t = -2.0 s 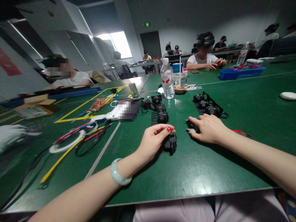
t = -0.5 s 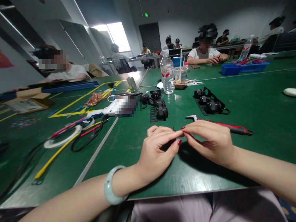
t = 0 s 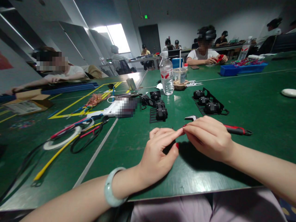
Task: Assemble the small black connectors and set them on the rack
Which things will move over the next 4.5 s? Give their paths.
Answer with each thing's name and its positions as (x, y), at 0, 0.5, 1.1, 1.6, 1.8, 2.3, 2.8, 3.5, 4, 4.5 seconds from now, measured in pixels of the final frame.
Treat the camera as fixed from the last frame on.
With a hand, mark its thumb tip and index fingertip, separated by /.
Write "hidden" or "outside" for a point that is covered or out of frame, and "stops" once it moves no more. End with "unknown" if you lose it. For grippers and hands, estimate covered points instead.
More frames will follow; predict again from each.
left hand: (178, 146)/(186, 132) (178, 147)/(186, 133) (180, 148)/(187, 132) (181, 150)/(188, 134) (181, 150)/(188, 134) (180, 150)/(188, 132) (182, 150)/(188, 133) (164, 124)/(158, 121) (170, 145)/(170, 130) (171, 145)/(168, 133)
right hand: (189, 136)/(184, 134) (187, 135)/(187, 138) (188, 134)/(189, 138) (187, 134)/(189, 139) (188, 133)/(189, 138) (190, 132)/(189, 135) (190, 132)/(190, 134) (206, 198)/(210, 202) (179, 147)/(179, 140) (176, 148)/(173, 136)

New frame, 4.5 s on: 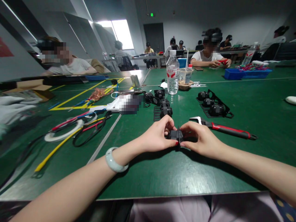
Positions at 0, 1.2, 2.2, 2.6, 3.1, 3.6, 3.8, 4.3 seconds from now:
adjustable wrench with red and black handle: (222, 128) (222, 128) (222, 128) (222, 128) (222, 128) (242, 133) (283, 135) hidden
black connector with mounting bracket: (175, 136) (165, 124) (169, 121) (168, 119) (168, 118) stops
left hand: (177, 143)/(175, 131) (168, 128)/(163, 116) (170, 125)/(166, 116) (169, 124)/(164, 114) (168, 122)/(163, 113) (163, 114)/(159, 105) (161, 111)/(156, 103) (159, 109)/(155, 102)
right hand: (182, 146)/(180, 135) (181, 144)/(173, 130) (181, 144)/(174, 133) (183, 143)/(176, 136) (188, 130)/(187, 118) (203, 136)/(198, 125) (235, 123)/(231, 113) unknown

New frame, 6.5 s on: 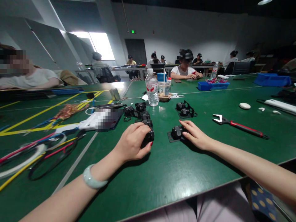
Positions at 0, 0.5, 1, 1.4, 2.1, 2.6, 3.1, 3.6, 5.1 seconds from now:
black connector with mounting bracket: (177, 133) (168, 144) (164, 147) (161, 149) (162, 149) (162, 151) (163, 152) (163, 152) (160, 155)
left hand: (149, 143)/(151, 132) (164, 157)/(168, 143) (163, 159)/(166, 143) (162, 160)/(165, 144) (162, 160)/(163, 144) (162, 162)/(164, 145) (164, 162)/(165, 144) (165, 163)/(165, 144) (169, 169)/(165, 139)
right hand: (184, 134)/(179, 121) (175, 155)/(170, 132) (171, 165)/(161, 134) (173, 163)/(165, 136) (174, 166)/(165, 139) (175, 169)/(164, 141) (173, 170)/(163, 142) (174, 163)/(163, 139) (174, 160)/(168, 147)

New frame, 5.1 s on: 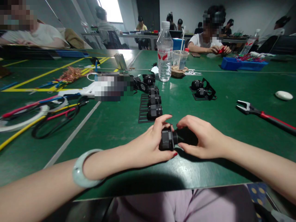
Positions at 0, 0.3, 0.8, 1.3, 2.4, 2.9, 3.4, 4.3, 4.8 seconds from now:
black ring nut: hidden (192, 131) (193, 132) (184, 131) (177, 138) stops
right hand: (182, 146)/(177, 130) (189, 144)/(192, 129) (189, 139)/(190, 129) (189, 140)/(179, 120) (177, 150)/(176, 133) (178, 149)/(175, 135) (179, 149)/(174, 136) (177, 148)/(173, 132) (178, 151)/(175, 133)

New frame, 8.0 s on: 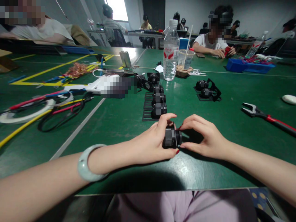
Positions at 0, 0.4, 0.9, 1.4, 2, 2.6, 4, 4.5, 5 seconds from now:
left hand: (176, 151)/(178, 118) (176, 151)/(178, 119) (177, 152)/(178, 119) (177, 152)/(178, 123) (177, 151)/(178, 126) (176, 151)/(177, 126) (177, 151)/(178, 125) (177, 151)/(179, 123) (177, 151)/(180, 122)
right hand: (183, 149)/(181, 132) (183, 148)/(180, 132) (183, 144)/(178, 132) (183, 144)/(178, 132) (183, 126)/(180, 123) (178, 124)/(175, 124) (178, 124)/(176, 123) (180, 123)/(178, 122) (179, 122)/(177, 122)

